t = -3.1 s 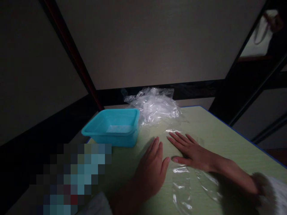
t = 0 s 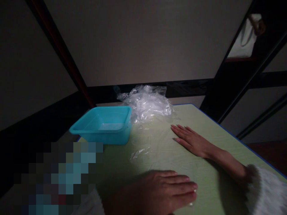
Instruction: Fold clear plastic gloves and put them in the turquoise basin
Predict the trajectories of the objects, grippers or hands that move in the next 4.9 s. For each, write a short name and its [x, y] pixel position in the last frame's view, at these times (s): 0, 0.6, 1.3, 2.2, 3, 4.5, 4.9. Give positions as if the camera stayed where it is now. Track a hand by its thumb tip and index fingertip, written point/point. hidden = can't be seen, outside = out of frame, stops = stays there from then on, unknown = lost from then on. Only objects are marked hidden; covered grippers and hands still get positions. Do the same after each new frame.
clear plastic glove: [165, 154] [165, 153] [164, 153] [165, 152] [166, 153] [160, 153] [159, 146]
left hand: outside/[198, 194] outside outside [163, 177]/[165, 153] [161, 185]/[163, 155] [145, 136]/[158, 128] [134, 128]/[144, 123]
right hand: [174, 141]/[169, 129] [166, 165]/[157, 145] [177, 138]/[172, 126] [171, 152]/[163, 134] [179, 130]/[183, 131] [176, 191]/[172, 195] [187, 154]/[189, 161]

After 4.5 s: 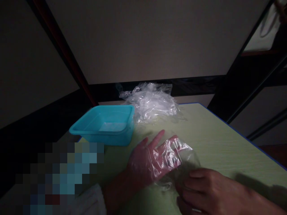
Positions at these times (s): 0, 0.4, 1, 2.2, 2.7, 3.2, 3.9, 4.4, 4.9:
clear plastic glove: [167, 159] [164, 149] [174, 161] [172, 159] [174, 162] [174, 164] [175, 166] [176, 169] [175, 171]
left hand: [149, 138]/[164, 130] [137, 129]/[148, 123] [146, 148]/[150, 138] [169, 211]/[180, 189] [171, 207]/[180, 178] unknown
right hand: [188, 209]/[181, 210] [197, 160]/[200, 169] [187, 150]/[178, 147] [177, 163]/[166, 141] stops

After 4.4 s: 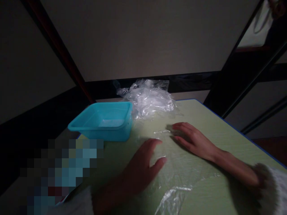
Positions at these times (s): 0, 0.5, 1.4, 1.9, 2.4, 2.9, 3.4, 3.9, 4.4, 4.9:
left hand: [165, 161]/[164, 145] [154, 132]/[159, 126] [156, 130]/[158, 121] [157, 130]/[158, 120] [156, 130]/[158, 125] [154, 134]/[153, 127] [161, 149]/[168, 140] [168, 155]/[170, 144] [164, 151]/[167, 140] [162, 147]/[164, 136]
right hand: [174, 138]/[169, 131] [173, 171]/[159, 154] [181, 154]/[170, 132] [184, 134]/[180, 123] [186, 131]/[186, 130] [190, 133]/[186, 132] [190, 139]/[180, 131] [192, 152]/[179, 131] [194, 137]/[186, 133] [185, 134]/[177, 128]

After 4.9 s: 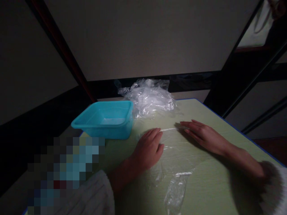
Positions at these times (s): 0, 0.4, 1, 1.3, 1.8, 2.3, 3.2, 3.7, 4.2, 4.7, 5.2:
clear plastic glove: [173, 155] [172, 154] [171, 153] [171, 152] stops
right hand: [184, 132]/[177, 127] [176, 149]/[170, 130] [183, 144]/[176, 125] [183, 144]/[177, 124] [182, 148]/[173, 128] [182, 148]/[173, 128] [182, 151]/[170, 138] [180, 160]/[174, 157] [182, 175]/[169, 151] [178, 148]/[169, 130] [185, 142]/[174, 138]

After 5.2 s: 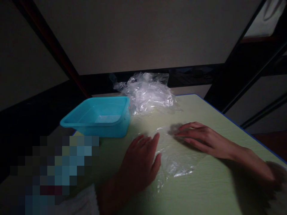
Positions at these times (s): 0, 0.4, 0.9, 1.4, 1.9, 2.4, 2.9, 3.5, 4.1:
clear plastic glove: [168, 152] [165, 152] [168, 161] [175, 168] [175, 169] [179, 164] [177, 163] [170, 159] [170, 160]
left hand: [158, 155]/[161, 136] [148, 143]/[153, 129] [149, 142]/[153, 129] [147, 140]/[152, 127] [147, 141]/[152, 127] [158, 156]/[168, 149] [162, 178]/[176, 175] [148, 140]/[150, 127] [178, 208]/[187, 173]
right hand: [184, 141]/[172, 136] [186, 154]/[176, 155] [186, 184]/[167, 179] [181, 167]/[163, 154] [177, 144]/[164, 133] [186, 133]/[174, 128] [183, 136]/[172, 131] [174, 136]/[163, 127] [174, 137]/[163, 126]

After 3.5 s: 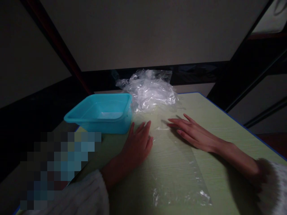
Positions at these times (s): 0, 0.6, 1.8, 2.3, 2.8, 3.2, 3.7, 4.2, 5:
left hand: [149, 137]/[152, 124] [178, 202]/[188, 169] [160, 150]/[161, 133] [159, 154]/[162, 135] [159, 154]/[162, 136] [157, 144]/[155, 126] [152, 139]/[151, 125] [153, 139]/[152, 125] [166, 167]/[170, 143]
right hand: [175, 133]/[164, 124] [175, 134]/[164, 123] [172, 138]/[161, 128] [169, 128]/[161, 122] [168, 127]/[160, 117] [165, 133]/[157, 118] [169, 132]/[161, 117] [173, 134]/[166, 116] unknown

